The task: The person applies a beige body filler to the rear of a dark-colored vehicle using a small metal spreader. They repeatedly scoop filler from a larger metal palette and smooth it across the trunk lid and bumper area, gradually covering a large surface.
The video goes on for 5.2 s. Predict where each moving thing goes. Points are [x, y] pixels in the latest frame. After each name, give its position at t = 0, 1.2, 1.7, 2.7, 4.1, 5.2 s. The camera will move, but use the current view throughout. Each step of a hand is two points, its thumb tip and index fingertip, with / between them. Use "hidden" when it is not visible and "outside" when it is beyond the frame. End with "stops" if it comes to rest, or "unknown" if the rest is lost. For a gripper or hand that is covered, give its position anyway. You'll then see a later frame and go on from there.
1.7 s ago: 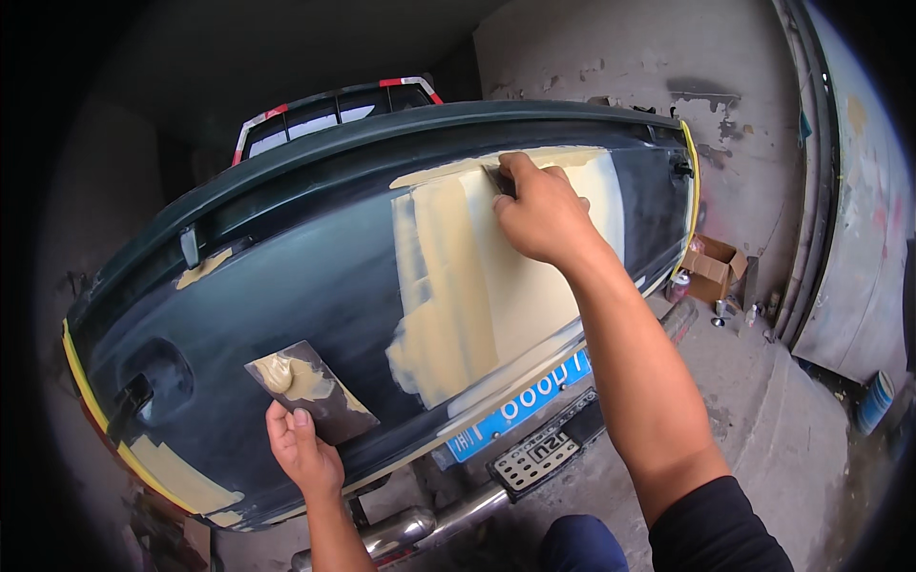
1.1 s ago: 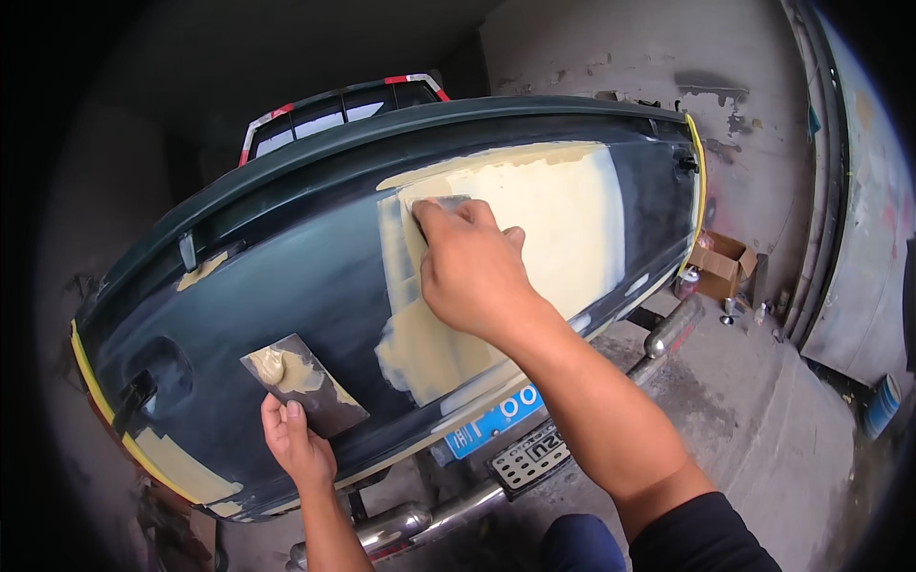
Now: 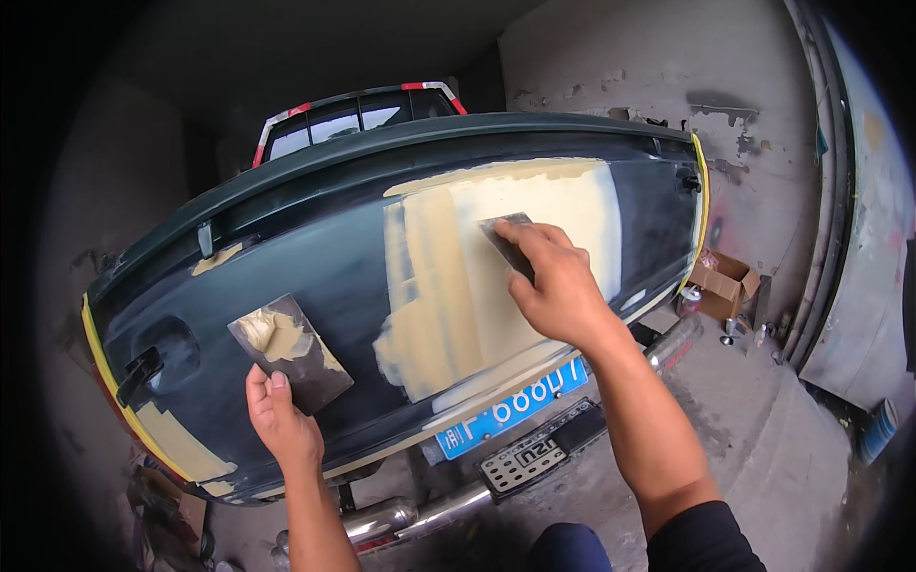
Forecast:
large metal filler palette: [291, 353] [297, 368] [289, 369] [283, 367] [289, 368] [298, 370]
small metal spreader: [511, 242] [479, 235] [491, 299] [510, 376] [506, 338] [500, 196]
right hand: [516, 279]/[496, 231] [501, 263]/[472, 228] [510, 339]/[480, 300] [514, 409]/[494, 385] [518, 368]/[489, 334] [522, 217]/[500, 182]

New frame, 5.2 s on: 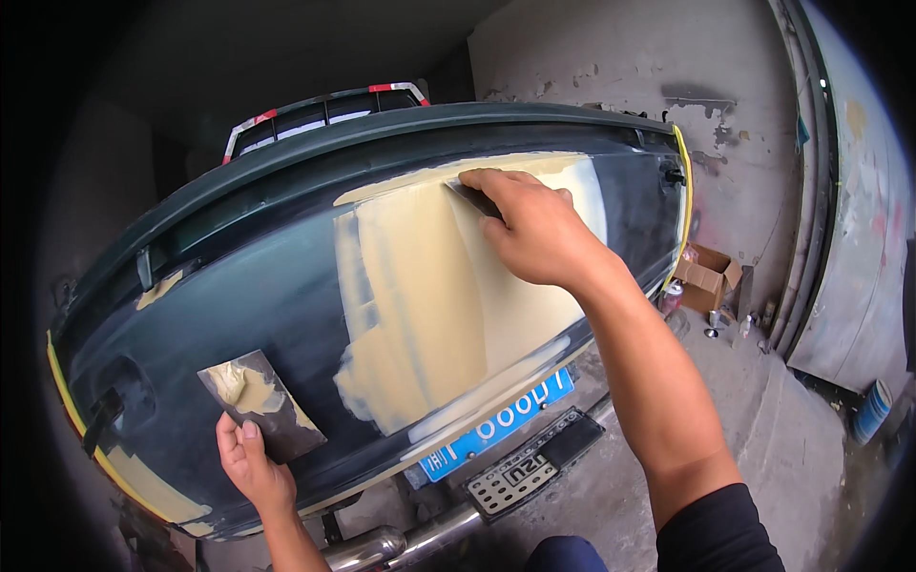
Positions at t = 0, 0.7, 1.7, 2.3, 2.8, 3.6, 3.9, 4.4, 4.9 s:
large metal filler palette: [262, 405] [261, 407] [254, 415] [260, 415] [283, 409] [257, 386] stops
small metal spreader: [474, 197] [471, 204] [501, 354] [499, 399] [497, 326] [434, 259] [494, 174] [470, 184] [454, 267]
left hand: [244, 425]/[240, 399] [243, 429]/[238, 403] [235, 436]/[229, 407] [250, 439]/[243, 411] [267, 433]/[260, 399] [240, 409]/[235, 381] [242, 407]/[238, 380] [240, 407]/[237, 381] [237, 413]/[231, 385]
right hand: [500, 220]/[474, 181] [495, 230]/[468, 191] [511, 393]/[485, 356] [507, 440]/[489, 408] [505, 374]/[487, 321] [448, 295]/[428, 242] [509, 199]/[498, 167] [473, 210]/[469, 171] [471, 310]/[448, 257]

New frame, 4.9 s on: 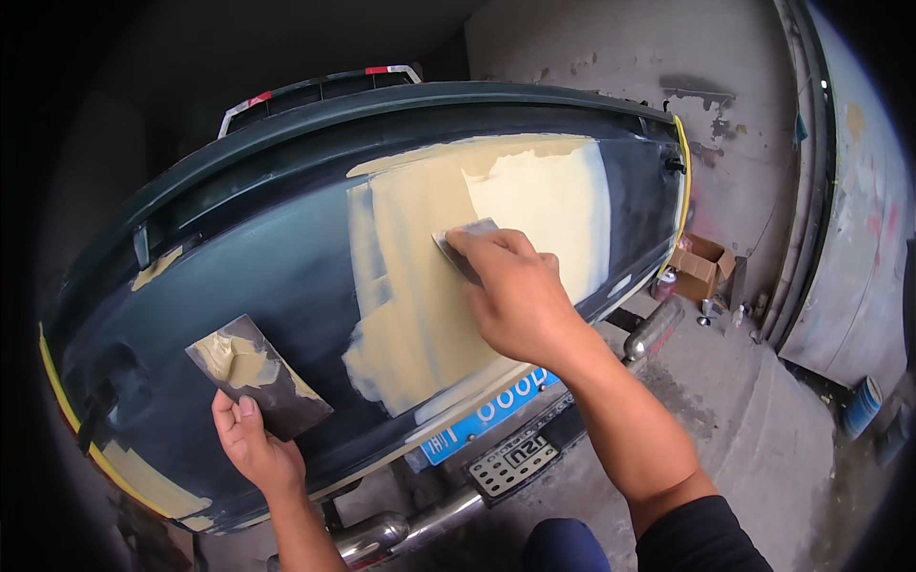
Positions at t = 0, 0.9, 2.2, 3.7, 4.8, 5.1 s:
large metal filler palette: [259, 376] [430, 405] [286, 377] [258, 384] [362, 396] [255, 367]
small metal spreader: [465, 247] [490, 382] [486, 173] [518, 346] [489, 373] [543, 172]
left hand: [241, 401]/[234, 372] [414, 431]/[411, 396] [270, 404]/[263, 375] [240, 417]/[228, 383] [338, 420]/[332, 379] [236, 391]/[230, 360]
right hand: [482, 291]/[459, 238] [508, 435]/[479, 403] [512, 191]/[482, 156] [527, 381]/[506, 350] [515, 403]/[496, 360] [550, 199]/[544, 156]

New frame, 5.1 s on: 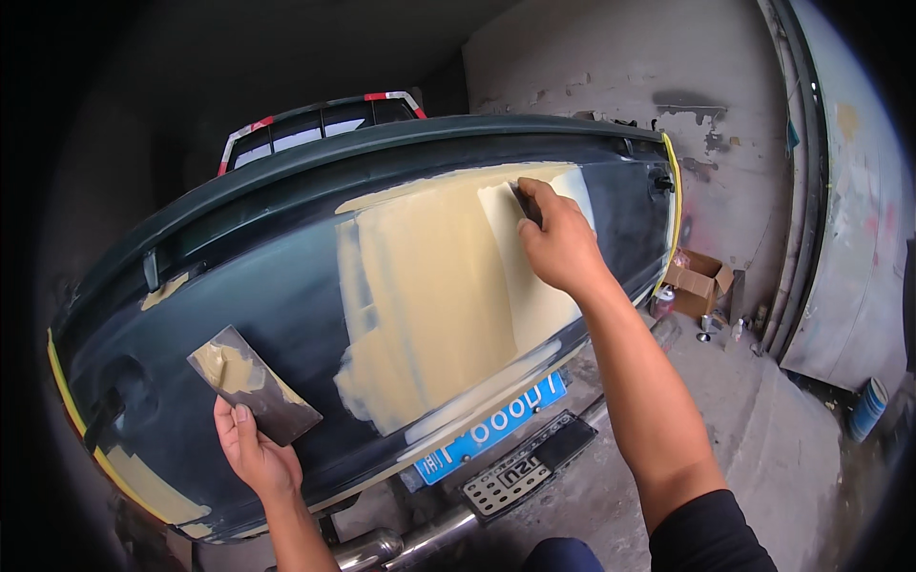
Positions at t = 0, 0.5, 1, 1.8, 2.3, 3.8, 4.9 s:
small metal spreader: [524, 200] [431, 237] [458, 201] [393, 217] [434, 215] [494, 202] [521, 332]
right hand: [532, 226]/[526, 184] [443, 267]/[436, 224] [481, 226]/[469, 192] [419, 240]/[410, 208] [451, 242]/[443, 207] [499, 233]/[491, 190] [535, 368]/[509, 332]

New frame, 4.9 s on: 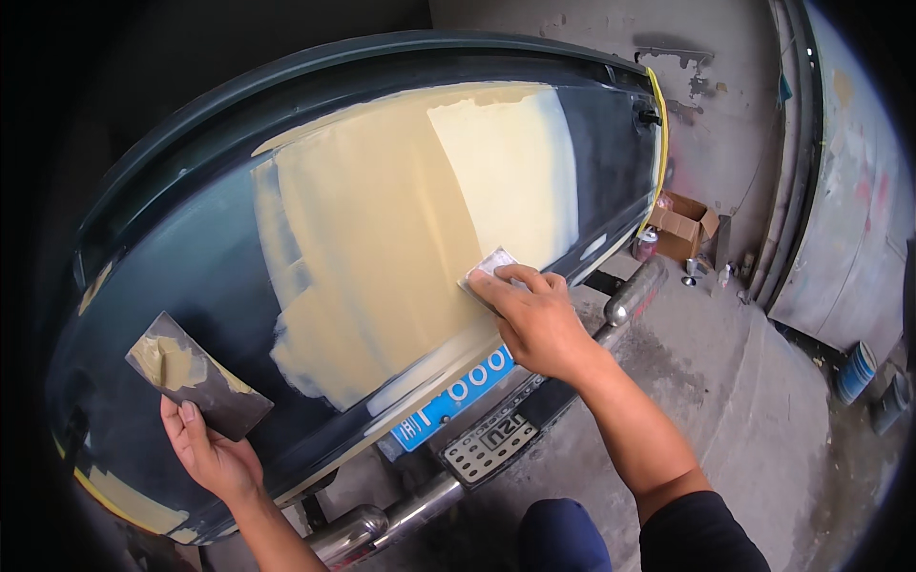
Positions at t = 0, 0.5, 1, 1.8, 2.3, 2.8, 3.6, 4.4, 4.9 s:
large metal filler palette: [197, 376] [194, 376] [191, 375] [368, 406] [406, 382] [221, 376] [218, 386] [200, 395] [195, 392]
small metal spreader: [491, 277] [508, 319] [511, 334] [481, 384] [446, 382] [492, 142] [464, 149] [501, 265] [514, 306]
right hand: [510, 319]/[477, 279] [515, 353]/[493, 323] [512, 371]/[502, 334] [505, 430]/[473, 402] [470, 436]/[433, 409] [516, 167]/[486, 123] [494, 167]/[455, 137] [524, 304]/[489, 266] [525, 339]/[500, 313]

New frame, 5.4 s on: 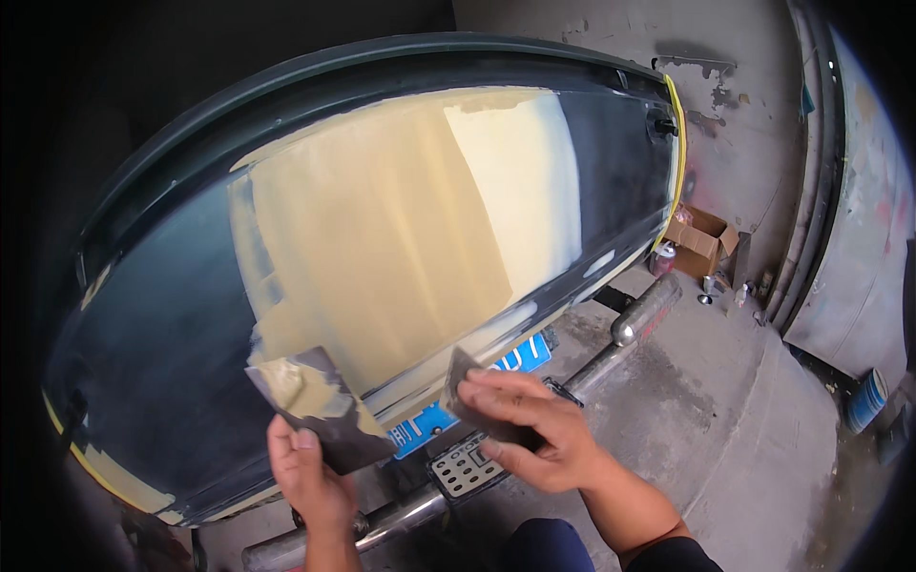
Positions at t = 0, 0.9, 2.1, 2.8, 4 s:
large metal filler palette: [321, 409] [194, 366] [172, 369] [222, 417] [166, 480]
small metal spreader: [475, 393] [441, 125] [501, 328] [428, 390] [474, 130]
left hand: [293, 431]/[287, 396] [180, 395]/[170, 360] [157, 397]/[152, 368] [201, 429]/[199, 401] [132, 480]/[149, 457]
right hand: [487, 446]/[470, 395] [460, 147]/[454, 111] [506, 364]/[482, 328] [425, 423]/[433, 369] [441, 169]/[447, 127]

